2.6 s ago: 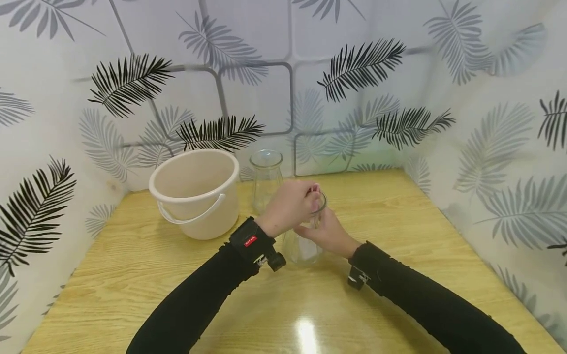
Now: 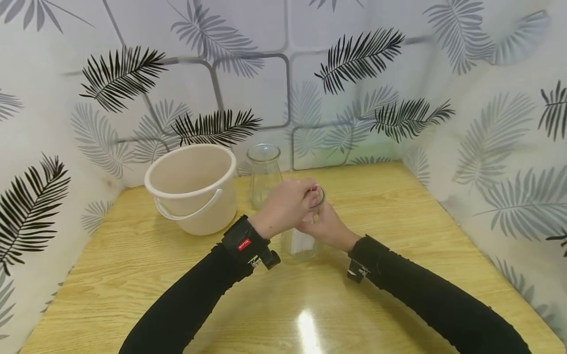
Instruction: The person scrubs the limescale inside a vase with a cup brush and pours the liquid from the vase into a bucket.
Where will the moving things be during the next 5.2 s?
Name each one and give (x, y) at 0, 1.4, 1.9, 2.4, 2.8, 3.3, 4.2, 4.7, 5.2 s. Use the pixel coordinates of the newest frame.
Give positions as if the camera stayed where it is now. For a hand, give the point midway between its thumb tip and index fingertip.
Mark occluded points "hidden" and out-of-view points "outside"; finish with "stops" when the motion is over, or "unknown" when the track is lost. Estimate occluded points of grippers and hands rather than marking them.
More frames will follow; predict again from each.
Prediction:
left hand: (315, 193) (311, 193) (310, 190) (314, 191) (307, 193) (306, 190) (311, 191) (308, 192) (303, 187)
right hand: (296, 206) (294, 208) (294, 207) (294, 206) (295, 208) (294, 206) (296, 208) (314, 198) (319, 189)

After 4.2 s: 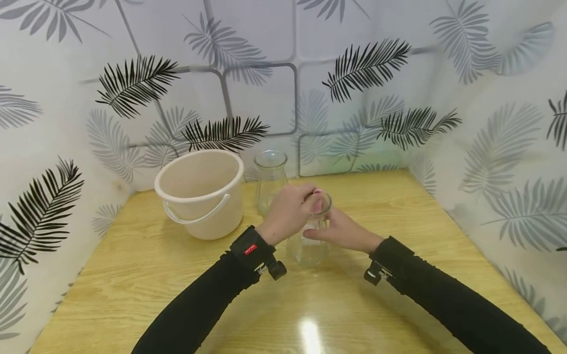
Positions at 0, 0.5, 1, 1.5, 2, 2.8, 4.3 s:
pink cup brush with white sponge head: (315, 221) (311, 224) (305, 221) (305, 219) (305, 215) (309, 215) (313, 216)
left hand: (318, 196) (314, 197) (309, 192) (315, 192) (309, 200) (317, 206) (318, 208)
right hand: (302, 213) (321, 204) (326, 194) (313, 192) (307, 196) stops

